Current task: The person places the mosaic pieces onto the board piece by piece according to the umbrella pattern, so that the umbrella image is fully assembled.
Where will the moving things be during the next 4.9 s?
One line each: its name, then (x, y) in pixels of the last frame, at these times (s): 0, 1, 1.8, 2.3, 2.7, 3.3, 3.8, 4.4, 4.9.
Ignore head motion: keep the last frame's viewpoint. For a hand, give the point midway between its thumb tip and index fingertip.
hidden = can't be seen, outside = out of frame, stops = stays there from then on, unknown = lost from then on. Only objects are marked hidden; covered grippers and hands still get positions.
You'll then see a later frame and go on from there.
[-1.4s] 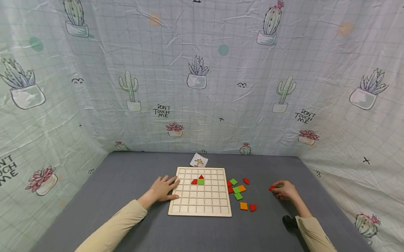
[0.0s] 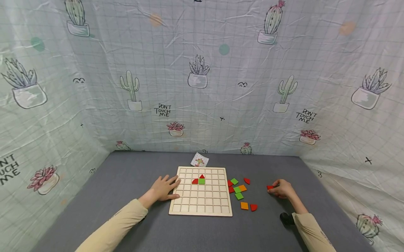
red quarter-circle tile: (270, 188) (264, 185) (252, 182) (242, 181) (234, 181) (221, 182) (214, 181) (209, 181) (208, 181)
right hand: (271, 191) (264, 187) (251, 183) (241, 182) (233, 183) (219, 183) (212, 182) (208, 182) (208, 182)

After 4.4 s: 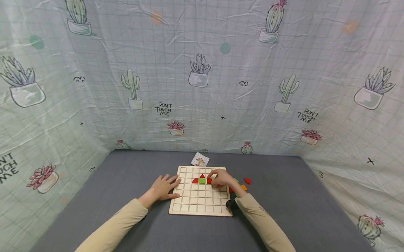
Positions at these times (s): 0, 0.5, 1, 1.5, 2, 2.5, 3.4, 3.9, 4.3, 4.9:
right hand: (208, 182) (208, 182) (209, 183) (208, 182) (209, 180) (211, 182) (227, 187) (230, 188) (231, 191) (233, 193)

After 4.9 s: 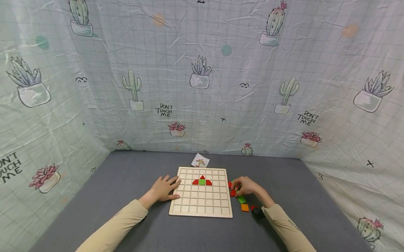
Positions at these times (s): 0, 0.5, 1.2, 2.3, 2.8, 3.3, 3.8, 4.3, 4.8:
red quarter-circle tile: (233, 193) (232, 192) (227, 189) (211, 189) (203, 187) (195, 188) (190, 188) stops
right hand: (233, 194) (233, 192) (227, 191) (211, 190) (204, 189) (195, 189) (190, 190) stops

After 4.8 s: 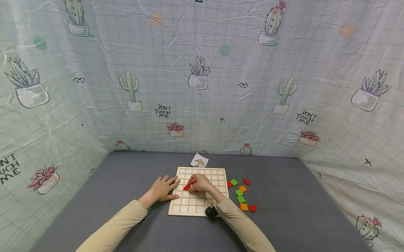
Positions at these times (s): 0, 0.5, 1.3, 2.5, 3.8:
right hand: (187, 189) (187, 189) (192, 187) (222, 192) (239, 193)

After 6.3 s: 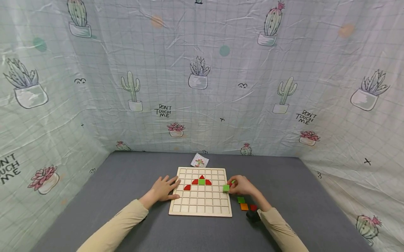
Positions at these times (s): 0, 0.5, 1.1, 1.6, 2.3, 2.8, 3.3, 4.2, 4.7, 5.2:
green square tile: (226, 188) (216, 187) (206, 187) (198, 186) (194, 187) stops
right hand: (227, 189) (217, 188) (206, 188) (199, 187) (194, 187) (194, 188) (194, 188) (197, 187) (207, 189) (222, 192)

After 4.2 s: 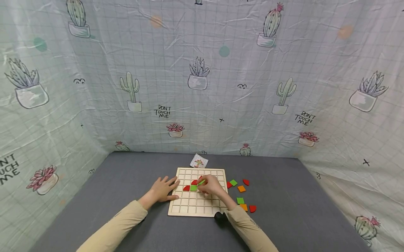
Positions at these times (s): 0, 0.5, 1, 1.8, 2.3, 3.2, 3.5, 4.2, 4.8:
orange square tile: (244, 207) (244, 207) (244, 207) (244, 207) (244, 207) (243, 208) (243, 206) (236, 197) (223, 192)
right hand: (196, 187) (206, 190) (222, 193) (242, 204) (245, 210) (245, 210) (245, 208) (237, 199) (224, 194)

